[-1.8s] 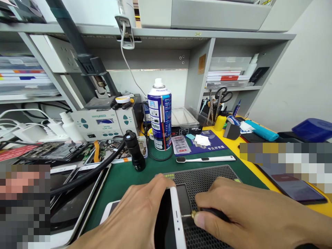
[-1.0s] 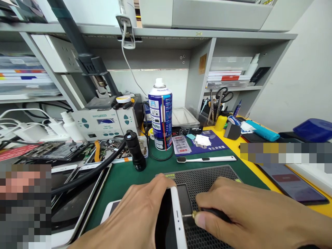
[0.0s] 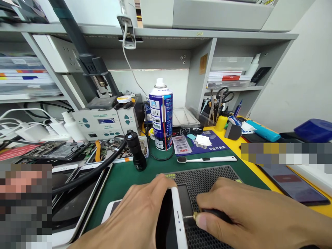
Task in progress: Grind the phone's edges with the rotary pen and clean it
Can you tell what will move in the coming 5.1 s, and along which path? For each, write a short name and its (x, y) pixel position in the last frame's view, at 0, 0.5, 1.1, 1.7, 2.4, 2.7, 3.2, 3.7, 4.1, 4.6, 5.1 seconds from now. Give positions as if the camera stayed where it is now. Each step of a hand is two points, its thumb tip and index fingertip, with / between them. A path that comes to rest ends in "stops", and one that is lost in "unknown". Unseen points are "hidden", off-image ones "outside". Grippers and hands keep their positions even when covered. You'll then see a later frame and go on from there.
white smartphone: (165, 221) (164, 220) (166, 216) (168, 214) (166, 218) (166, 220) (171, 217) (171, 216) (172, 217) (175, 220) (182, 217)
gray rotary grinding pen: (218, 214) (216, 205) (254, 238) (251, 242) (258, 220) (265, 215) (237, 194) (233, 172) (211, 130) (250, 163) (241, 160)
left hand: (189, 246)/(185, 193) (179, 239)/(184, 189) (174, 231)/(178, 183) (172, 225)/(176, 185) (174, 231)/(180, 191) (179, 237)/(181, 187) (185, 236)/(186, 190) (188, 236)/(184, 189) (188, 237)/(182, 192) (187, 232)/(183, 205) (193, 231)/(188, 201)
right hand: (197, 214)/(215, 231) (195, 203)/(209, 223) (197, 196)/(204, 219) (198, 215)/(199, 222) (203, 182)/(181, 172) (205, 178)/(192, 180) (214, 172)/(184, 160) (207, 184)/(185, 164) (193, 162)/(202, 175) (194, 189)/(195, 192) (195, 185)/(199, 190)

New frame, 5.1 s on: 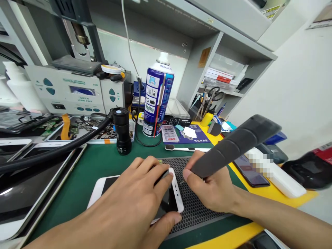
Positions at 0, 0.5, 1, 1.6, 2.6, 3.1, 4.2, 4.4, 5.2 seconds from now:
gray rotary grinding pen: (231, 147) (234, 150) (237, 153) (241, 152) (241, 152) (242, 154) (244, 160) stops
left hand: (176, 211)/(172, 185) (176, 213)/(174, 185) (177, 213)/(173, 189) (179, 210)/(171, 191) (179, 213)/(170, 193) (179, 212)/(170, 193) (179, 213)/(169, 198) stops
right hand: (185, 169)/(188, 174) (181, 173)/(185, 178) (179, 176)/(186, 182) (181, 176)/(184, 181) (181, 177)/(186, 185) (181, 177)/(186, 184) (180, 180)/(185, 183) stops

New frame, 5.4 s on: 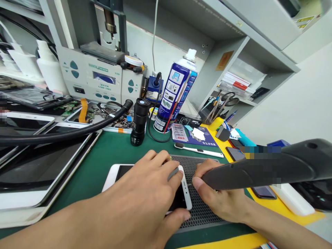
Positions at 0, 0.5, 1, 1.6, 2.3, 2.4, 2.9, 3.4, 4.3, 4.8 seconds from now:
gray rotary grinding pen: (265, 168) (265, 167) (266, 166) (264, 162) (264, 164) (264, 162) (265, 164) (265, 163) (262, 161) (259, 160)

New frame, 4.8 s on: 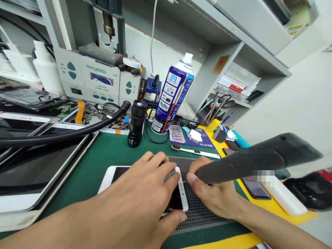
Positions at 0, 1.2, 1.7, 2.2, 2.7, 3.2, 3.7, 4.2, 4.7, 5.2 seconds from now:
white smartphone: (174, 197) (171, 197) (170, 196) (168, 194) (167, 190) (169, 188) (167, 186) (164, 192) (167, 191) (168, 193)
gray rotary grinding pen: (253, 160) (240, 157) (228, 159) (232, 131) (245, 139) (255, 174) (249, 187) (258, 179) (267, 184) (245, 181)
left hand: (186, 210)/(174, 195) (186, 211)/(178, 188) (181, 209)/(181, 180) (175, 213)/(180, 175) (167, 201)/(186, 161) (163, 202)/(190, 158) (160, 200)/(186, 158) (157, 207)/(180, 159) (165, 204)/(188, 155) (167, 206)/(189, 157)
right hand: (186, 176)/(191, 180) (190, 175)/(196, 183) (192, 181)/(209, 194) (204, 150)/(207, 158) (207, 145)/(203, 151) (204, 161)/(193, 154) (196, 183)/(189, 159) (203, 164)/(196, 148) (215, 191)/(195, 158) (204, 176)/(185, 165)

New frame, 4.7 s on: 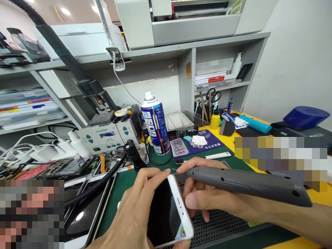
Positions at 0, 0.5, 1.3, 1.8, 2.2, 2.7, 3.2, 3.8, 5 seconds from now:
white smartphone: (162, 212) (163, 214) (162, 210) (166, 210) (167, 210) (165, 213) (149, 227) (142, 244) (138, 228)
gray rotary grinding pen: (244, 183) (230, 183) (253, 183) (253, 186) (253, 189) (254, 188) (247, 182) (244, 178) (241, 180)
left hand: (171, 224)/(170, 175) (172, 226)/(171, 176) (169, 220)/(165, 176) (172, 217)/(174, 175) (174, 219)/(175, 176) (175, 230)/(178, 176) outside/(154, 180) outside/(143, 188) (159, 213)/(110, 201)
right hand: (187, 205)/(179, 175) (179, 193)/(175, 183) (188, 194)/(181, 175) (186, 198)/(181, 177) (183, 192)/(182, 178) (185, 193)/(178, 183) (187, 180)/(181, 169) stops

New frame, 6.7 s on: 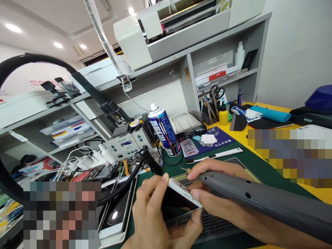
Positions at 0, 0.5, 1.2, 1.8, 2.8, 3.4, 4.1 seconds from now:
white smartphone: (176, 201) (179, 199) (178, 202) (179, 201) (183, 204) (194, 217) (195, 217)
gray rotary grinding pen: (262, 196) (263, 193) (262, 190) (263, 190) (268, 187) (248, 151) (250, 156)
left hand: (182, 196)/(168, 175) (187, 196)/(170, 176) (187, 202)/(173, 169) (187, 208)/(177, 170) (191, 212)/(186, 173) (209, 229)/(201, 191) (208, 228)/(203, 193)
right hand: (196, 195)/(193, 183) (198, 187)/(193, 176) (196, 185)/(191, 175) (196, 184)/(190, 178) (195, 174)/(191, 172) (212, 187)/(214, 195) (206, 193)/(220, 197)

